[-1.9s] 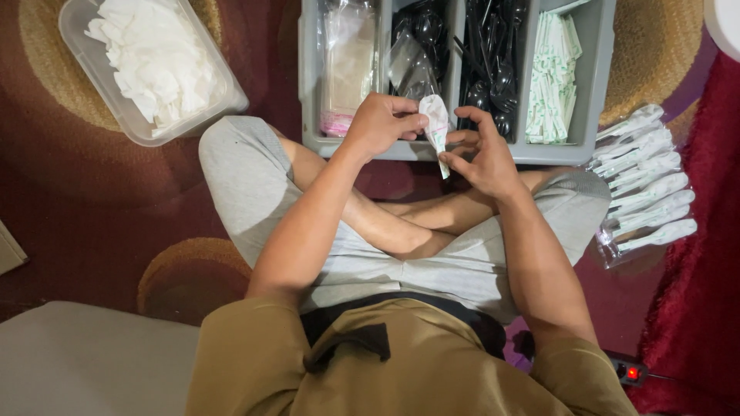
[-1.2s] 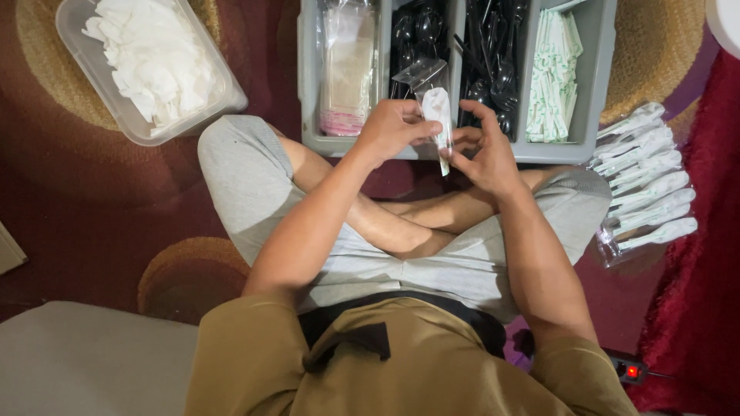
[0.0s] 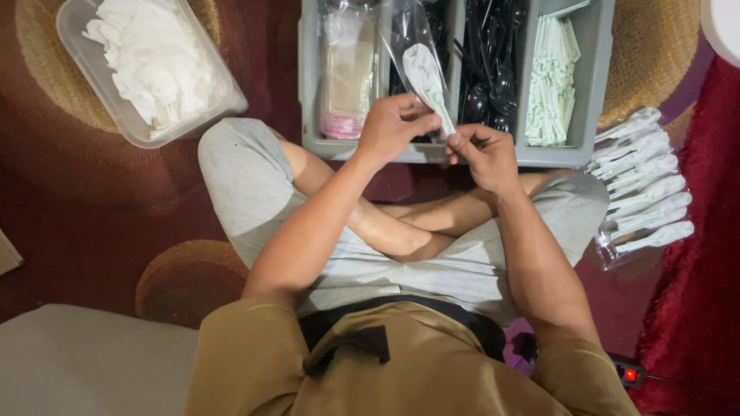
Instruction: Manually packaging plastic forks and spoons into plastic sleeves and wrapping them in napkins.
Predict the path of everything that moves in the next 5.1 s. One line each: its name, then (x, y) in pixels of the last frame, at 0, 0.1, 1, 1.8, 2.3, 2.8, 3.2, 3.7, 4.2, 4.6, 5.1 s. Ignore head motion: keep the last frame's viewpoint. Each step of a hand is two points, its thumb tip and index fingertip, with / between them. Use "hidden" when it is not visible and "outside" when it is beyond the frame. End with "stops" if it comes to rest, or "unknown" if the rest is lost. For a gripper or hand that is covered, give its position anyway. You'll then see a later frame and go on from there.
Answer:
napkin-wrapped cutlery set with toothpick: (428, 86) (428, 86) (413, 81) (443, 106) (559, 87) (696, 185) (677, 180) hidden hidden hidden hidden
clear plastic sleeve: (416, 55) (418, 60) (420, 90) (442, 126) (537, 99) (678, 194) (658, 189) hidden hidden hidden hidden
left hand: (444, 119)/(435, 107) (448, 125)/(438, 112) (439, 107)/(431, 100) (452, 149)/(437, 147) (454, 177)/(452, 177) (442, 197)/(436, 187) (440, 190)/(433, 185) (359, 110)/(350, 111) (158, 60)/(157, 55) (147, 41)/(158, 32) (83, 6)/(97, 15)
right hand: (449, 136)/(449, 138) (449, 137)/(449, 138) (444, 146)/(454, 132) (471, 139)/(460, 116) (543, 109)/(563, 82) (667, 190)/(698, 178) (677, 176)/(688, 174) (455, 117)/(459, 107) (450, 130)/(448, 125) stops

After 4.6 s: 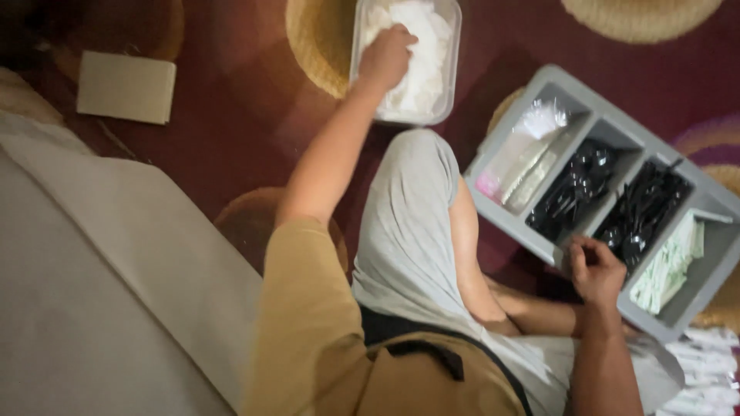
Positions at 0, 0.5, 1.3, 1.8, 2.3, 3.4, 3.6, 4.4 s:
white paper napkin: hidden (421, 22) (601, 237) (615, 238) (608, 224) (605, 253) (624, 248) (640, 237)
black plastic fork: hidden hidden hidden hidden hidden hidden (574, 200) (614, 246)
left hand: (403, 48)/(414, 47) (409, 10)/(413, 21) (593, 227)/(596, 226) (586, 218)/(588, 219) (577, 185)/(578, 183) (592, 195)/(577, 197) (579, 210)/(563, 198) (593, 261)/(590, 249)
right hand: (577, 242)/(578, 237) (578, 244)/(578, 239) (589, 243)/(591, 233) (637, 241)/(630, 247) (653, 257)/(663, 254) (636, 253)/(639, 240) (656, 256)/(659, 250) (628, 245)/(651, 241)

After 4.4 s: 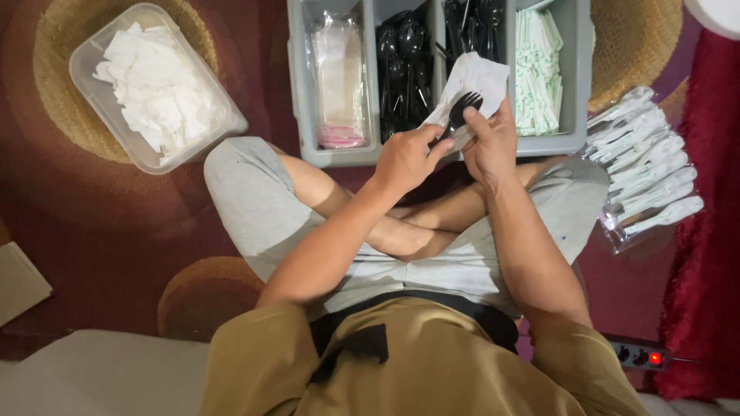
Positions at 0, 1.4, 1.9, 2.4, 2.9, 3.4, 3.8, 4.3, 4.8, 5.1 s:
white paper napkin: (474, 90) (480, 103) (452, 113) (444, 95) (446, 97) (441, 99) (431, 110) stops
black plastic fork: (458, 117) (458, 132) (436, 145) (429, 130) (432, 127) (434, 132) (428, 140) stops
left hand: (449, 145)/(441, 135) (449, 158)/(448, 151) (444, 142)/(442, 141) (436, 123)/(432, 111) (440, 127)/(435, 119) (424, 120)/(419, 99) (412, 106)/(411, 92) (386, 84)/(394, 86) (417, 104)/(415, 98) (411, 104)/(417, 100)
right hand: (469, 106)/(485, 86) (493, 92)/(498, 78) (465, 118)/(459, 97) (484, 106)/(479, 90) (460, 123)/(442, 102) (434, 136)/(438, 109) (424, 144)/(426, 117) (425, 144)/(426, 119) stops

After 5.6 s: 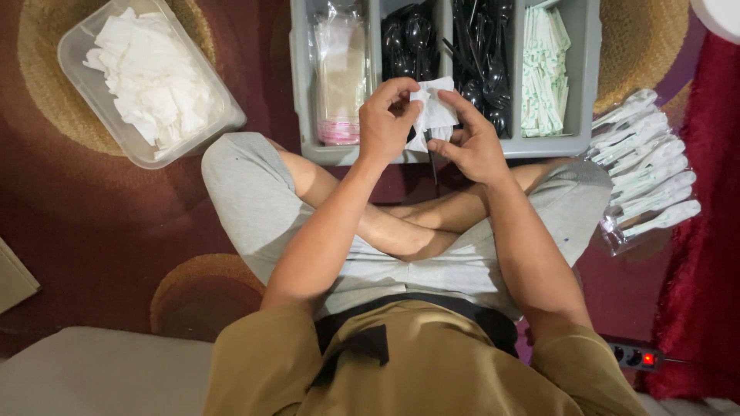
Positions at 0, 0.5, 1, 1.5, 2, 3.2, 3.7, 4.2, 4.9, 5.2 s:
white paper napkin: (432, 109) (425, 116) (422, 114) (424, 119) (459, 89) (464, 86) (463, 85) (462, 86) (472, 81) (479, 79)
black plastic fork: (430, 139) (425, 140) (425, 137) (424, 138) (451, 107) (457, 99) (455, 98) (455, 99) (465, 91) (472, 90)
left hand: (416, 103)/(418, 93) (416, 104)/(425, 90) (413, 95)/(411, 85) (421, 98)/(415, 85) (437, 122)/(442, 114) (440, 118)/(436, 109) (435, 125)/(436, 122) (439, 131)/(440, 114) (448, 127)/(442, 115) (446, 124)/(447, 130)
right hand: (429, 142)/(439, 96) (425, 145)/(455, 81) (425, 142)/(449, 94) (423, 149)/(424, 107) (448, 120)/(466, 73) (454, 114)/(474, 68) (452, 116)/(470, 72) (456, 121)/(471, 69) (451, 111)/(485, 66) (453, 108)/(496, 66)

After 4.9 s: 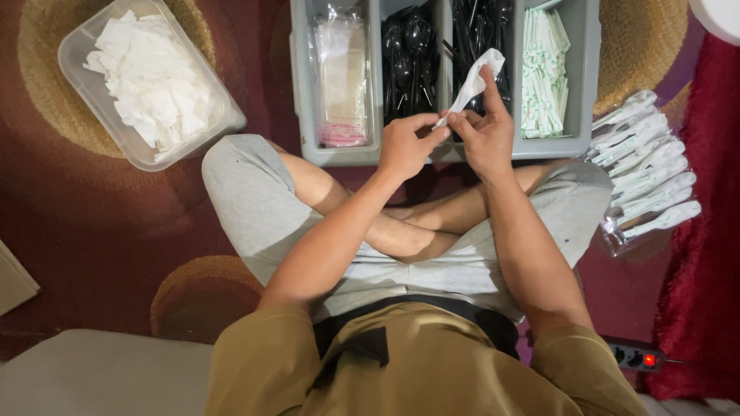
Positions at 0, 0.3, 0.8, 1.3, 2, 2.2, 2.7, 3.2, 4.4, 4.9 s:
white paper napkin: (472, 84) (479, 83) (512, 81) (518, 83) (483, 90) (487, 89) (493, 83) (493, 83) (421, 135) (422, 136)
black plastic fork: (465, 95) (472, 93) (503, 89) (509, 92) (476, 102) (478, 101) (486, 96) (485, 96) (422, 146) (424, 145)
clear plastic sleeve: hidden hidden hidden (340, 67) (347, 66) (402, 80) (447, 102) (445, 109) (403, 72) (411, 72)
left hand: (447, 130)/(441, 118) (446, 127)/(447, 133) (450, 136)/(448, 124) (330, 107)/(339, 111) (350, 79)/(347, 56) (399, 105)/(397, 63) (427, 147)/(462, 102) (448, 150)/(441, 79) (402, 85)/(400, 82) (417, 99)/(418, 96)
right hand: (450, 114)/(485, 70) (453, 111)/(495, 70) (485, 99)/(540, 61) (493, 104)/(544, 64) (460, 119)/(498, 73) (462, 122)/(501, 71) (479, 112)/(499, 66) (471, 113)/(502, 66) (422, 168)/(419, 121) (424, 165)/(421, 119)

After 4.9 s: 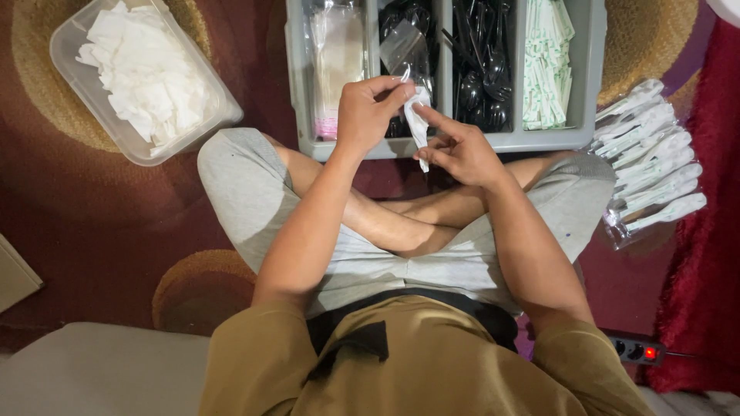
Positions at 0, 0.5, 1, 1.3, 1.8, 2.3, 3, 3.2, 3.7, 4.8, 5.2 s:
white paper napkin: (417, 125) (424, 110) (423, 110) (426, 100) (413, 79) (404, 73) (405, 70) (399, 67) (396, 62) (405, 69) (411, 70)
black plastic fork: (420, 134) (426, 121) (425, 121) (428, 112) (419, 93) (411, 85) (411, 82) (406, 79) (403, 73) (411, 78) (418, 81)
clear plastic sleeve: (406, 58) (415, 69) (418, 61) (419, 50) (406, 47) (394, 40) (389, 36) (384, 34) (381, 33) (396, 44) (404, 50)
toothpick in green and white wrapper: hidden hidden hidden hidden hidden hidden (546, 92) (562, 85) (435, 112) (426, 100) (431, 99)
left hand: (411, 86)/(413, 83) (416, 99)/(418, 88) (430, 112)/(428, 99) (432, 116)/(428, 102) (422, 90)/(417, 84) (413, 82)/(388, 91) (413, 81)/(407, 78) (409, 77)/(399, 71) (405, 69)/(400, 66) (414, 75)/(408, 73) (423, 82)/(414, 69)
right hand: (420, 155)/(416, 107) (428, 141)/(447, 107) (426, 139)/(464, 73) (430, 133)/(468, 72) (544, 86)/(557, 75) (560, 92)/(557, 90) (555, 95)/(547, 88) (560, 88)/(559, 88) (447, 122)/(450, 122) (442, 117)/(443, 116) (442, 113)/(445, 113)

